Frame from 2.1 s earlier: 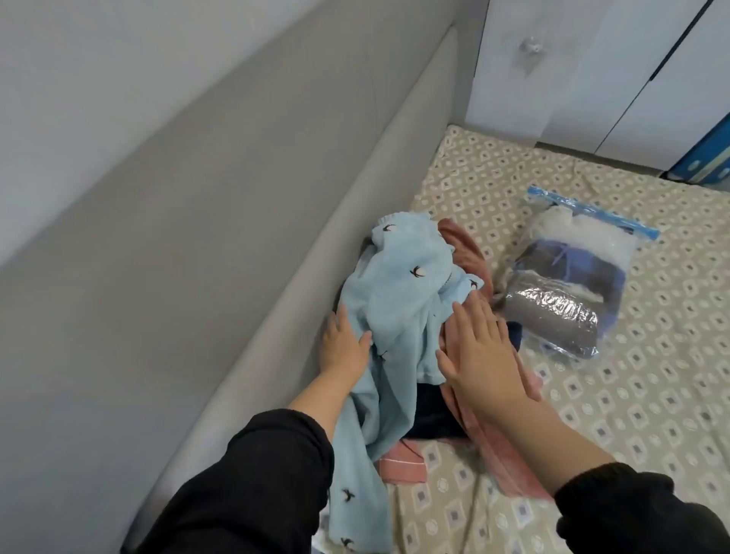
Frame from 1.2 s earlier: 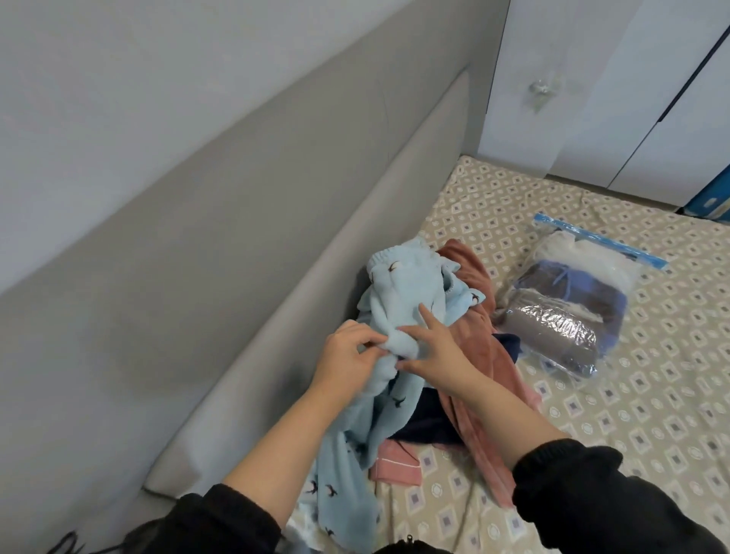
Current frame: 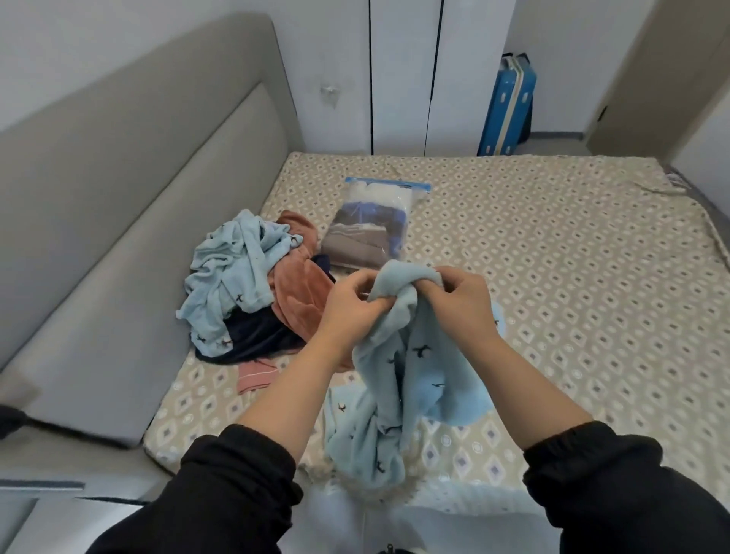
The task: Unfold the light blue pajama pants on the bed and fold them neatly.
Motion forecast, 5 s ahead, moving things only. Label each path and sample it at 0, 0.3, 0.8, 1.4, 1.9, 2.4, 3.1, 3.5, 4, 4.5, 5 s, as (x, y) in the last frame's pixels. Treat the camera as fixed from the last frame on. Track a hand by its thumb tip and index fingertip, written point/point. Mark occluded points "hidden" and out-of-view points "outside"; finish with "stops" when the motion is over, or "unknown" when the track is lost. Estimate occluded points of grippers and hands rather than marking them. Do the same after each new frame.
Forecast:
light blue pajama pants: (408, 371) (386, 410) (391, 413) (392, 428) (393, 448) (405, 473) (404, 509) (402, 512) (409, 506) (410, 443) (404, 459)
left hand: (391, 296)/(395, 281) (354, 368)/(337, 334) (360, 389)/(350, 369) (360, 406)/(354, 404) (360, 434)/(348, 417) (389, 481)/(391, 482) (382, 467)/(365, 436) (382, 468)/(378, 438) (386, 469)/(382, 470) (383, 370)/(352, 346) (390, 437)/(381, 412)
right hand: (420, 280)/(412, 283) (390, 347)/(401, 331) (386, 386)/(405, 365) (392, 390)/(402, 407) (404, 435)/(414, 445) (430, 451)/(445, 424) (400, 468)/(421, 435) (411, 465)/(420, 456) (444, 437)/(446, 436) (437, 367)/(464, 351) (425, 433)/(446, 414)

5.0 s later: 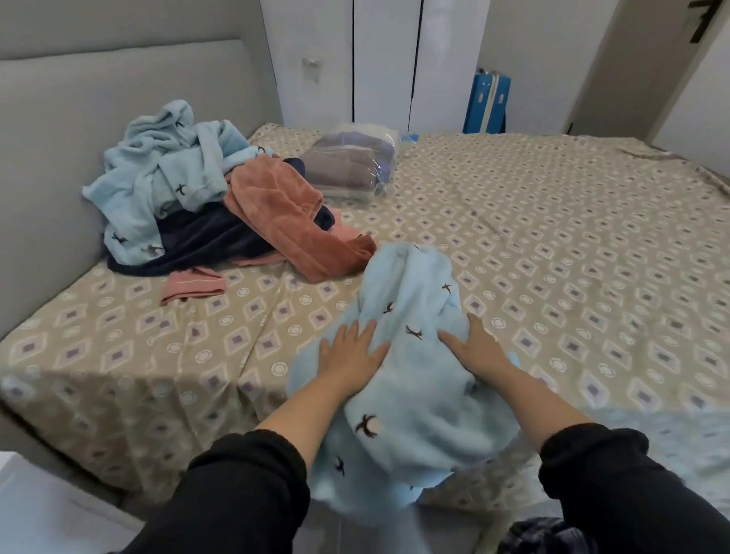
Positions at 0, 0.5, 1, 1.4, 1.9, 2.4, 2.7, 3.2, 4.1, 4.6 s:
light blue pajama pants: (405, 383) (414, 393) (421, 386) (425, 388) (422, 386) (417, 387) (431, 393) (425, 389) stops
left hand: (384, 343)/(371, 318) (366, 328)/(357, 313) (360, 336)/(351, 334) (386, 335)/(375, 357) (372, 318)/(377, 325) (334, 304)/(337, 304) (390, 353)/(392, 349) (384, 356)/(395, 350) (387, 323)/(384, 312) (351, 305)/(359, 318)
right hand: (437, 332)/(462, 316) (481, 355)/(488, 378) (502, 345)/(508, 345) (462, 325)/(475, 292) (452, 345)/(474, 320) (457, 345)/(478, 321) (458, 349)/(477, 329) (420, 314)/(433, 299) (470, 332)/(479, 325) (494, 320)/(520, 304)

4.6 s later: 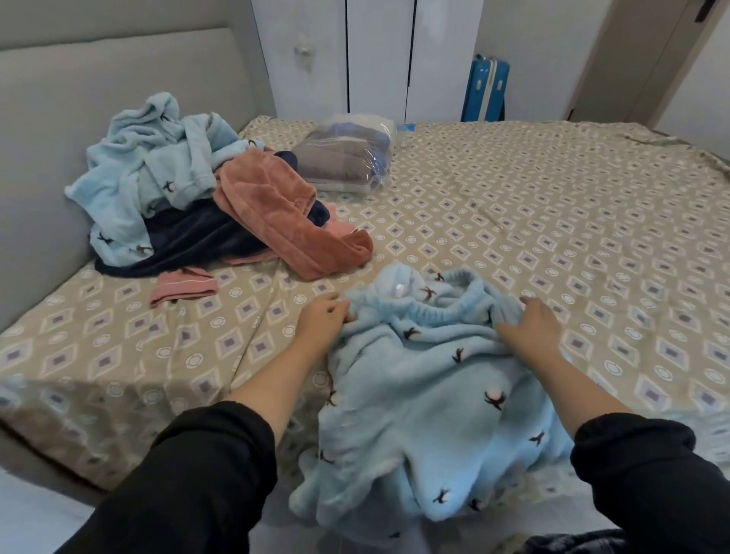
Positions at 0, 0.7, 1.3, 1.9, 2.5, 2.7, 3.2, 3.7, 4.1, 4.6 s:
light blue pajama pants: (424, 394) (429, 382) (430, 411) (428, 418) (436, 443) (436, 464) (430, 458) (407, 397) (406, 323) (391, 329)
left hand: (347, 304)/(355, 317) (351, 297)/(340, 296) (349, 314)/(339, 323) (344, 331)/(340, 326) (310, 271)/(314, 269) (311, 232)/(314, 232) (247, 180)/(245, 91) (255, 186)/(243, 213) (315, 161)/(316, 162) (378, 291)/(370, 268)
right hand: (496, 317)/(522, 299) (529, 289)/(519, 284) (489, 317)/(497, 321) (496, 328)/(497, 327) (542, 276)/(525, 277) (599, 246)/(577, 249) outside (567, 190)/(562, 200) (509, 158)/(503, 158) (420, 290)/(422, 269)

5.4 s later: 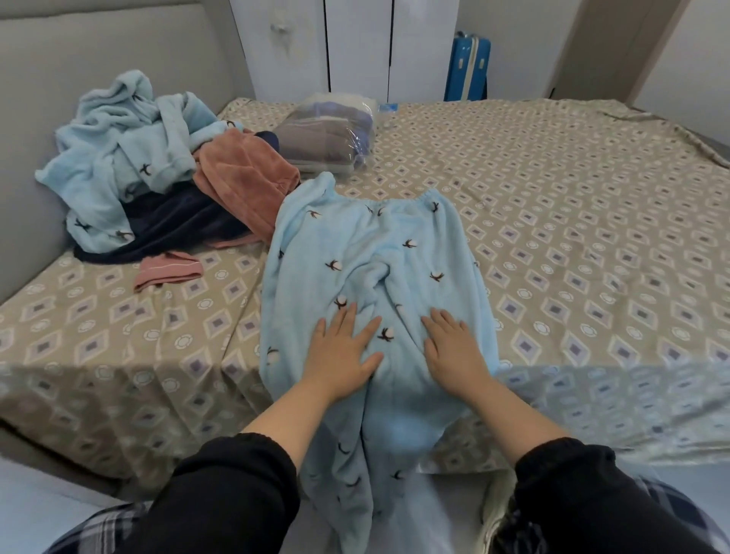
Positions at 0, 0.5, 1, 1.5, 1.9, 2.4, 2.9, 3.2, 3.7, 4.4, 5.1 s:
light blue pajama pants: (374, 314) (377, 322) (396, 311) (395, 313) (401, 309) (416, 319) (415, 294) (411, 291) (410, 289) (410, 297) (390, 290)
left hand: (380, 348)/(377, 309) (376, 354)/(369, 317) (386, 347)/(387, 348) (428, 361)/(423, 375) (397, 333)/(403, 328) (433, 390)/(432, 392) (419, 330)/(418, 300) (422, 334)/(411, 299) (423, 336)/(417, 310) (410, 353)/(412, 346) (285, 356)/(280, 364)
right hand: (427, 335)/(424, 313) (479, 347)/(495, 363) (511, 333)/(531, 348) (506, 358)/(509, 363) (572, 301)/(557, 306) (590, 297)/(596, 308) (518, 306)/(515, 278) (501, 318)/(507, 299) (552, 276)/(551, 280) (474, 326)/(472, 297) (346, 359)/(361, 361)

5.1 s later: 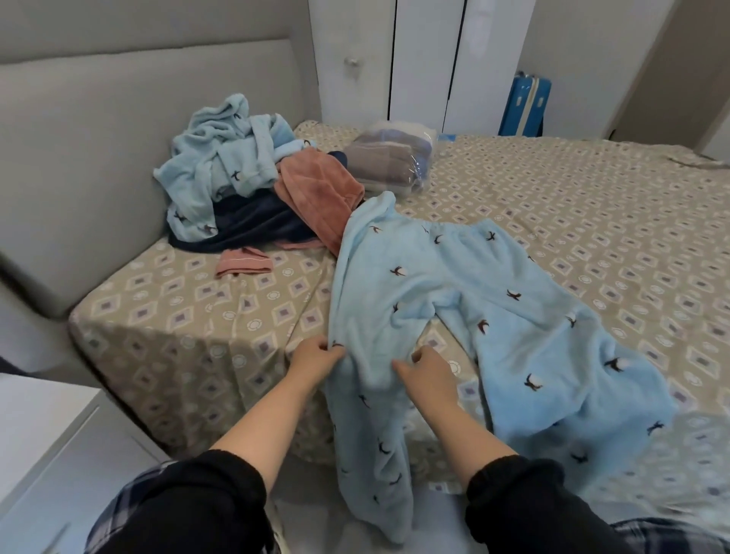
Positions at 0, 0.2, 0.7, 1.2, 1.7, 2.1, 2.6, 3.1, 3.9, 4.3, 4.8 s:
light blue pajama pants: (445, 303) (441, 306) (439, 319) (428, 309) stops
left hand: (342, 349)/(337, 356) (343, 348)/(340, 344) (329, 346)/(331, 347) (271, 327)/(273, 329) (395, 348)/(393, 313) (407, 356)/(412, 328) (492, 351)/(487, 368) (495, 370)/(491, 368) (506, 386)/(497, 342) (455, 336)/(455, 312) (387, 310)/(383, 287)
right hand: (397, 360)/(411, 365) (415, 358)/(426, 361) (419, 349)/(415, 351) (389, 348)/(387, 340) (451, 344)/(461, 336) (502, 363)/(513, 374) (630, 370)/(655, 363) (708, 355)/(702, 352) (547, 353)/(544, 328) (514, 349)/(510, 323) (476, 313)/(484, 291)

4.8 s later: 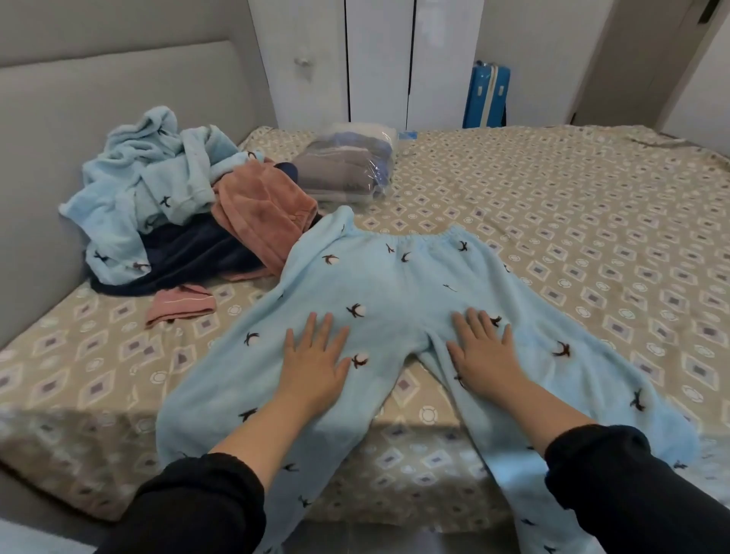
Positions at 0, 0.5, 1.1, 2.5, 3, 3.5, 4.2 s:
light blue pajama pants: (405, 337) (405, 337) (404, 329) (410, 311) stops
left hand: (348, 350)/(343, 320) (318, 269)/(304, 246) (336, 243)/(316, 224) (391, 278)/(388, 258) (396, 339)/(390, 308) (397, 394)/(398, 360) (486, 371)/(482, 381)
right hand: (451, 340)/(457, 312) (446, 287)/(453, 269) (447, 257)/(483, 237) (430, 283)/(429, 265) (463, 329)/(471, 308) (511, 370)/(517, 382) (533, 394)/(539, 381)

